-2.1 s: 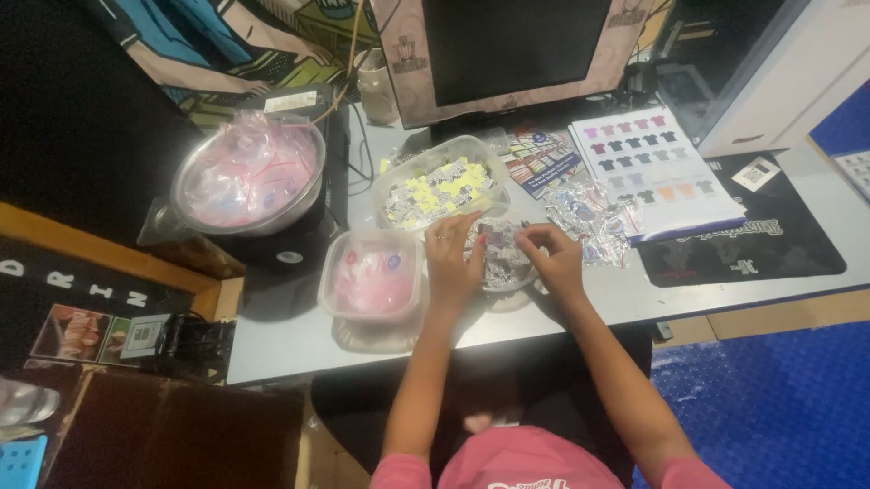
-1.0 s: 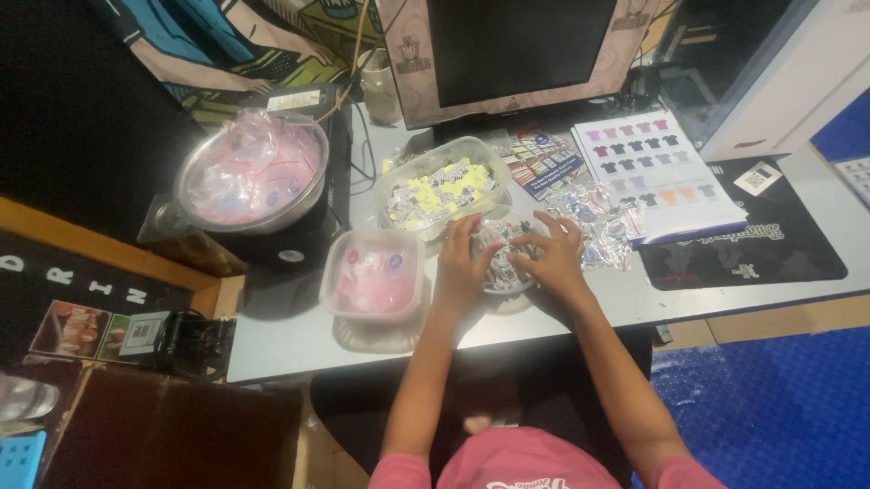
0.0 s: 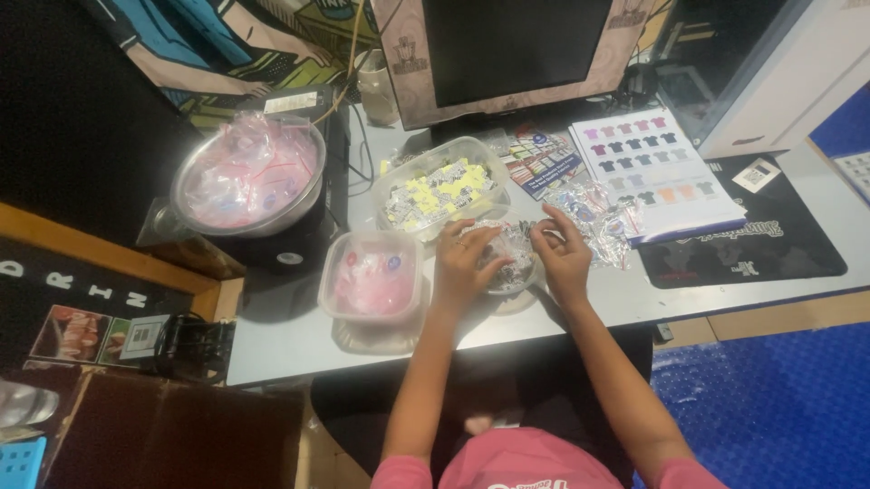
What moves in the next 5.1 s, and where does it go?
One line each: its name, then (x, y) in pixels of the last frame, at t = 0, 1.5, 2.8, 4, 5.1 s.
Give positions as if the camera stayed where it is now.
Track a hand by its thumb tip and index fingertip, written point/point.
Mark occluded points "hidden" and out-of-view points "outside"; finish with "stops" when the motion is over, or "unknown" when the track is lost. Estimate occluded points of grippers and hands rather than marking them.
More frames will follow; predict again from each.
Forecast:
left hand: (510, 260)/(498, 230) (511, 261)/(507, 233) (519, 268)/(515, 236) (491, 244)/(473, 217) (487, 243)/(479, 230)
right hand: (532, 235)/(541, 212) (513, 251)/(514, 243) (509, 247)/(510, 239) stops

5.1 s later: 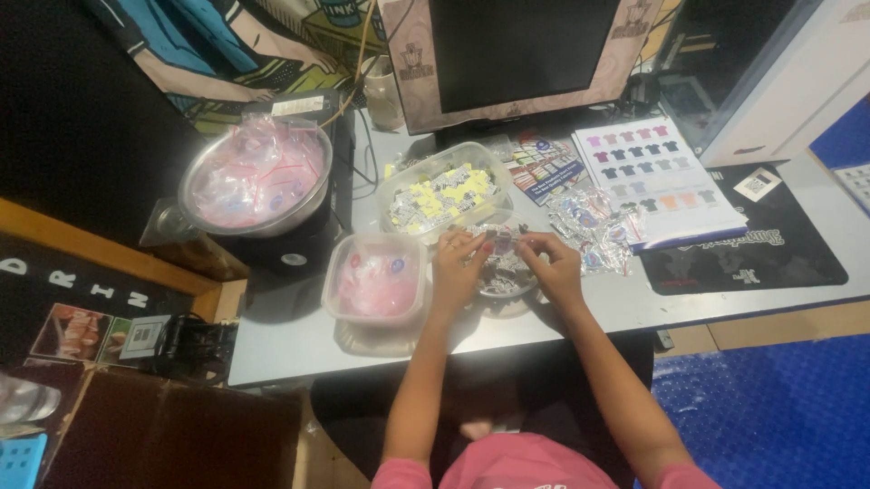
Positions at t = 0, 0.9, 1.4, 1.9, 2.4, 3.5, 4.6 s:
left hand: (490, 246)/(483, 234) (502, 255)/(496, 242) (494, 250)/(491, 242) (497, 248)/(493, 239) (496, 246)/(488, 238) (502, 250)/(496, 247) (511, 263)/(511, 257)

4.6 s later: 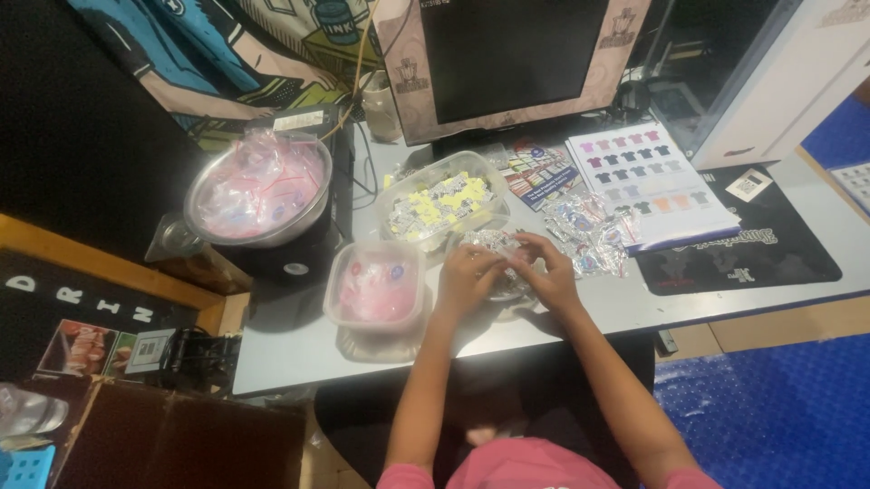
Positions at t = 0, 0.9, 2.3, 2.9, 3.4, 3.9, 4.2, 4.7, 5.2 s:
small clear zip bag with round logo: (504, 250) (590, 218) hidden hidden hidden hidden hidden hidden hidden
small clear zip bag with blue round logo: (396, 273) (396, 273) (396, 275) (387, 269) (385, 269) (451, 271) (521, 285) (505, 280) (507, 274)
left hand: (506, 265)/(505, 259) (521, 268)/(510, 248) (407, 285)/(380, 276) (388, 278)/(383, 270) (383, 268)/(379, 265) (458, 263)/(453, 261) (535, 283)/(529, 265) (504, 275)/(503, 259) (505, 269)/(500, 267)
right hand: (507, 262)/(514, 239) (594, 226)/(605, 207) (501, 285)/(504, 279) (500, 285)/(504, 279) (500, 285)/(503, 279) (500, 286)/(502, 270) (512, 288)/(517, 264) (507, 283)/(507, 281) (524, 270)/(522, 272)

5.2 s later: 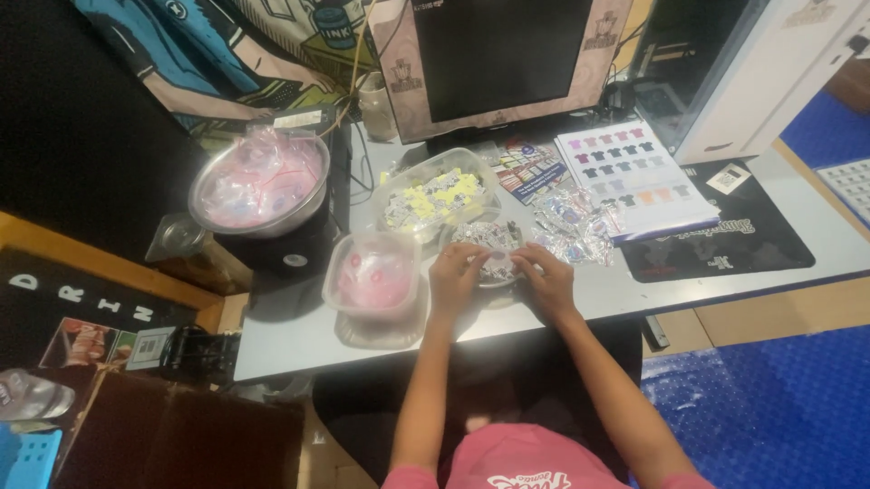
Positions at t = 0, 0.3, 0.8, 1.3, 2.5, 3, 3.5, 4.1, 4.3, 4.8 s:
small clear zip bag with blue round logo: (496, 258) (494, 255) (492, 257) (499, 266) (502, 268) (499, 268) (489, 262) (487, 262) (482, 262) (486, 273)
left hand: (494, 254)/(489, 252) (485, 249)/(484, 249) (479, 248)/(472, 240) (518, 285)/(507, 248) (515, 279)/(505, 249) (519, 282)/(510, 253) (483, 253)/(468, 237) (480, 248)/(462, 234) (471, 245)/(454, 231) (512, 278)/(494, 253)
right hand: (513, 257)/(511, 259) (512, 258)/(510, 254) (512, 259)/(507, 252) (500, 277)/(501, 259) (510, 261)/(510, 264) (521, 272)/(499, 264) (512, 268)/(505, 281) (518, 266)/(509, 263) (519, 271)/(517, 267) (531, 252)/(542, 253)

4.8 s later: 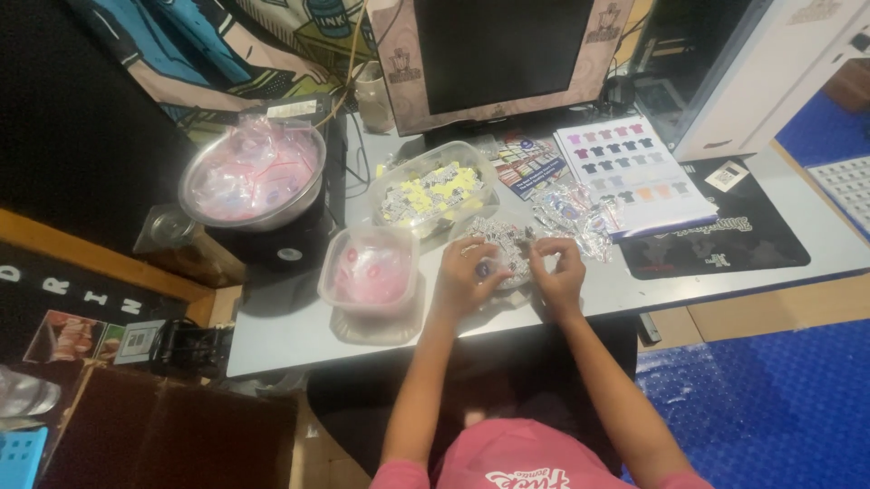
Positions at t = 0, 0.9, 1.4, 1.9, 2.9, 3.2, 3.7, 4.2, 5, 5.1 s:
small clear zip bag with blue round logo: (485, 270) (502, 263) (502, 261) (502, 262) (506, 264) (510, 266) (510, 265) (503, 261) (501, 261) (498, 256)
left hand: (512, 276)/(494, 250) (519, 273)/(505, 244) (512, 269)/(502, 242) (511, 271)/(503, 246) (513, 270)/(509, 249) (529, 281)/(527, 257) (536, 282)/(526, 251) (493, 257)/(488, 235) (495, 256)/(484, 233) (492, 252)/(480, 230)
right hand: (531, 250)/(542, 251) (523, 253)/(528, 251) (514, 256)/(521, 243) (513, 261)/(513, 256) (511, 263)/(518, 257) (516, 262)/(526, 246) (513, 264)/(519, 243) (515, 260)/(519, 254) (507, 264)/(513, 254) (512, 259)/(514, 251)

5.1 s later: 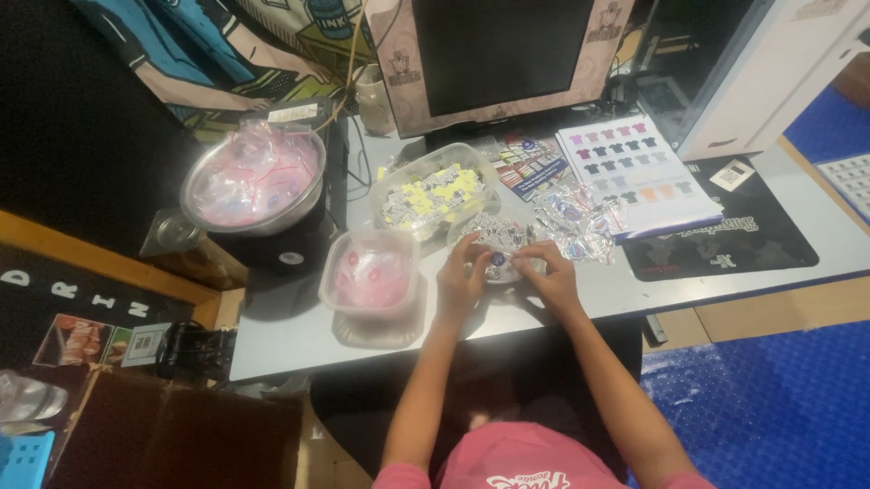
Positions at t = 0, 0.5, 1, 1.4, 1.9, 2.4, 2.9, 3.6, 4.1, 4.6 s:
left hand: (492, 256)/(479, 234) (525, 287)/(515, 248) (490, 257)/(469, 232) (489, 254)/(470, 234) (495, 256)/(476, 235) (513, 275)/(501, 246) (512, 275)/(502, 247) (512, 276)/(504, 249) (514, 276)/(508, 251) (498, 261)/(482, 230)
right hand: (513, 262)/(515, 254) (514, 261)/(519, 253) (506, 257)/(499, 252) (510, 264)/(505, 260) (523, 248)/(521, 247) (529, 247)/(532, 242) (514, 262)/(514, 252) (512, 263)/(512, 259) (513, 264)/(530, 247) (512, 261)/(514, 261)

